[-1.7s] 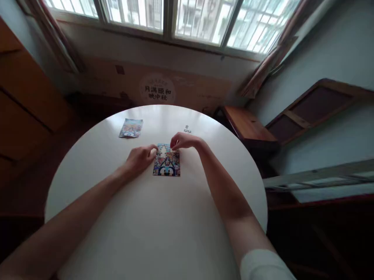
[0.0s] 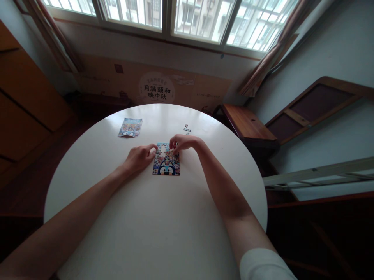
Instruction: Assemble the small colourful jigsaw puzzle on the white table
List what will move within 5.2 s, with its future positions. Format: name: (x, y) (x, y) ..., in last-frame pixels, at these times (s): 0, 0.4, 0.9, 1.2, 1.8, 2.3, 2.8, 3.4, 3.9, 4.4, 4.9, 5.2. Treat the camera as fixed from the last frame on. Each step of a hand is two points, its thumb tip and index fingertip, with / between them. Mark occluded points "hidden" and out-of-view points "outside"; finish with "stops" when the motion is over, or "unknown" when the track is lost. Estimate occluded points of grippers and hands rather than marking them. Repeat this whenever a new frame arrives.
left hand: (155, 151)/(156, 149) (155, 151)/(157, 149) (155, 152)/(157, 149) (156, 151)/(157, 149) (165, 159)/(168, 153) (168, 167)/(173, 159) stops

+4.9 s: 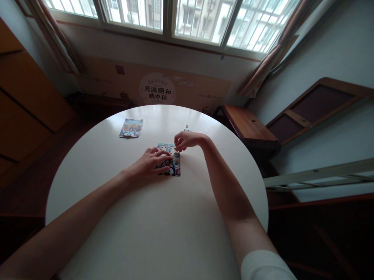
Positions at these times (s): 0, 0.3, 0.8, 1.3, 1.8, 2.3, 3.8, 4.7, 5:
small jigsaw piece: (176, 149) (177, 149) (179, 141) (194, 137) hidden hidden hidden (194, 138) (194, 138)
small jigsaw piece: hidden hidden hidden (187, 140) (187, 140) (184, 141) (171, 152) hidden hidden
right hand: (177, 152)/(177, 149) (178, 152)/(178, 149) (180, 143)/(180, 141) (194, 139)/(194, 136) (190, 140)/(191, 138) (185, 144)/(185, 141) (173, 155)/(170, 152) (191, 132)/(191, 132) (196, 132)/(197, 132)

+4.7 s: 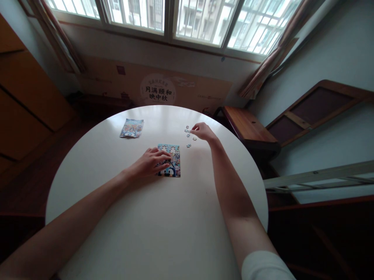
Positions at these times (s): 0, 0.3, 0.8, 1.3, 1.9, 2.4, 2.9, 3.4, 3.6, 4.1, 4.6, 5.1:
small jigsaw piece: (188, 135) (188, 135) (188, 135) (188, 135) (188, 137) (187, 138) (187, 138) (177, 140) (175, 146) (173, 150) stops
left hand: (169, 166)/(173, 161) (169, 165)/(172, 160) (168, 164)/(171, 161) (166, 157)/(166, 159) (166, 157)/(165, 160) (166, 157)/(166, 160) (167, 159)/(168, 160) (168, 163)/(172, 158) stops
right hand: (191, 132)/(192, 133) (197, 132)/(197, 133) (192, 144)/(191, 141) (191, 148)/(189, 144) (188, 137)/(188, 136) (190, 139)/(188, 138) (189, 140)/(187, 138) (179, 142)/(177, 140) (176, 147)/(174, 146) (175, 152)/(172, 150) stops

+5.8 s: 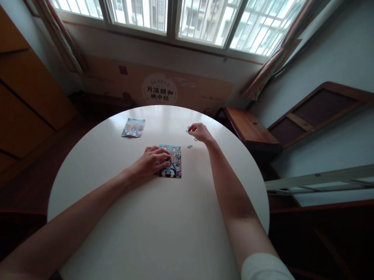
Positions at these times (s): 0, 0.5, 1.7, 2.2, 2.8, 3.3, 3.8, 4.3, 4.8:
small jigsaw piece: (187, 131) (187, 131) (186, 134) (177, 139) (175, 146) (174, 148) (174, 149) hidden hidden
right hand: (190, 133)/(188, 133) (198, 134)/(197, 133) (186, 137)/(185, 134) (177, 140)/(175, 139) (176, 146)/(175, 145) (174, 148)/(173, 147) (175, 149)/(174, 146) (189, 131)/(188, 131) (194, 134)/(192, 131)

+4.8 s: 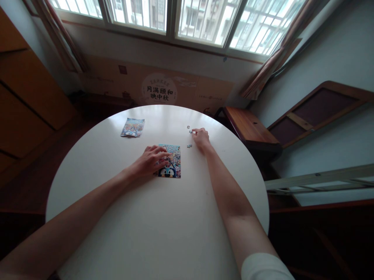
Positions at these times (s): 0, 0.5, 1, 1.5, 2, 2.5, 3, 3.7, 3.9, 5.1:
small jigsaw piece: (191, 131) (191, 135) (185, 134) (165, 145) (165, 146) (166, 147) (165, 148) (166, 148) (166, 147) hidden
left hand: (167, 162)/(172, 156) (158, 149)/(158, 152) (159, 150)/(159, 153) (160, 151)/(159, 155) (159, 150)/(158, 155) (160, 150)/(158, 155) (160, 150)/(158, 155) (160, 151)/(158, 155) (159, 151)/(159, 155) (158, 167)/(162, 147)
right hand: (194, 134)/(192, 131) (190, 135)/(192, 135) (185, 135)/(186, 133) (167, 146)/(163, 144) (166, 147)/(163, 145) (167, 147)/(165, 147) (166, 149)/(165, 148) (168, 147)/(165, 148) (168, 145)/(165, 146) (196, 142)/(197, 140)

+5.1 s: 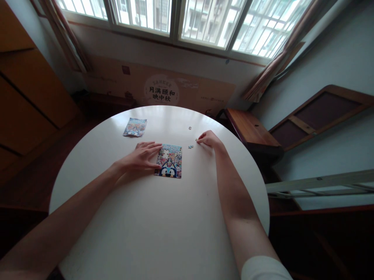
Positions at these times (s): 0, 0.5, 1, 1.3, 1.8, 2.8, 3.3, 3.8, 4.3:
small jigsaw piece: (197, 141) (197, 140) (196, 139) (195, 138) (195, 139) (169, 148) (168, 147) (193, 141) hidden
left hand: (160, 167)/(164, 147) (167, 166)/(169, 149) stops

